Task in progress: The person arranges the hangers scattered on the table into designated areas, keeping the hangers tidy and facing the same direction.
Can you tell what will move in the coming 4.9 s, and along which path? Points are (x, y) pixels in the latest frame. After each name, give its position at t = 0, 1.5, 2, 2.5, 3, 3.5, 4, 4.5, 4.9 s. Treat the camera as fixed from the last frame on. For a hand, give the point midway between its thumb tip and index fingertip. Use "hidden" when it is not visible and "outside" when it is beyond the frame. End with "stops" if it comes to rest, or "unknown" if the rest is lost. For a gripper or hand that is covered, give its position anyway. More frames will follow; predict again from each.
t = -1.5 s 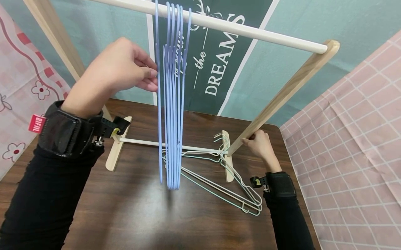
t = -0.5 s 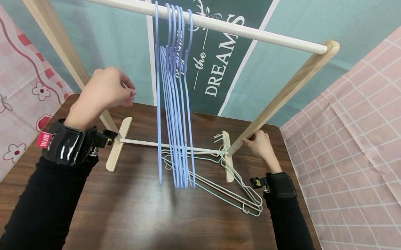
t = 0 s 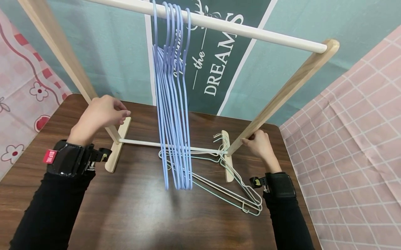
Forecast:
left hand: (131, 114) (114, 136) (113, 132) stops

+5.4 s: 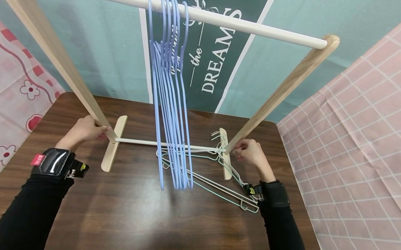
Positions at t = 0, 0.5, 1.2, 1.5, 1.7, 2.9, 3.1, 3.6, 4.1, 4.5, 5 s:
right hand: (239, 151) (231, 159) (226, 158) (226, 157) (225, 157) (225, 157) (226, 157) (227, 157) (228, 157) (228, 159) (227, 162)

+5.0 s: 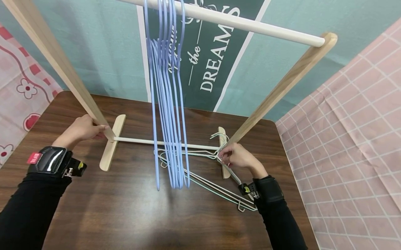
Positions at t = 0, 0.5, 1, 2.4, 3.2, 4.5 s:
white hanger with metal hook: (210, 167) (210, 166) (210, 162) (208, 141) (206, 117) (199, 94)
right hand: (225, 160) (226, 161) (228, 161) (223, 139) (221, 113) (211, 82)

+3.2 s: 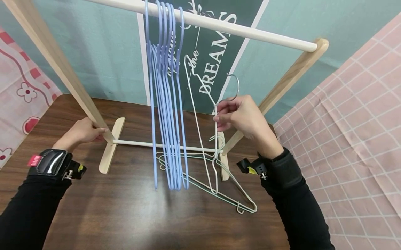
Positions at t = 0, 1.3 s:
white hanger with metal hook: (204, 119) (197, 97)
right hand: (219, 116) (209, 85)

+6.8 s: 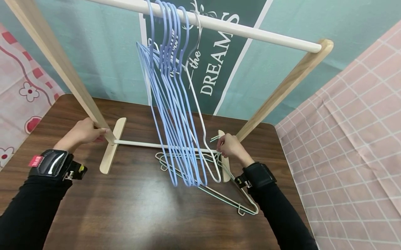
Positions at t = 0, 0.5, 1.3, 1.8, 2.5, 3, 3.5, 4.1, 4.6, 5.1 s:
beige hanger: (211, 176) (211, 175) (210, 175) (210, 176) (210, 174) (211, 172) (210, 171) (211, 167) stops
right hand: (223, 151) (226, 157) (227, 161) stops

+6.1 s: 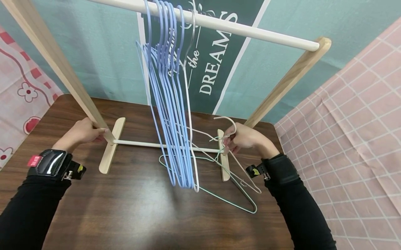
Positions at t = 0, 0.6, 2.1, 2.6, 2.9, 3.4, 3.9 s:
beige hanger: (217, 151) (217, 146) (218, 128) (218, 118) (220, 114) (223, 104) (225, 97)
right hand: (230, 147) (231, 143) (234, 121) (235, 112) (236, 108) (239, 100) (237, 94)

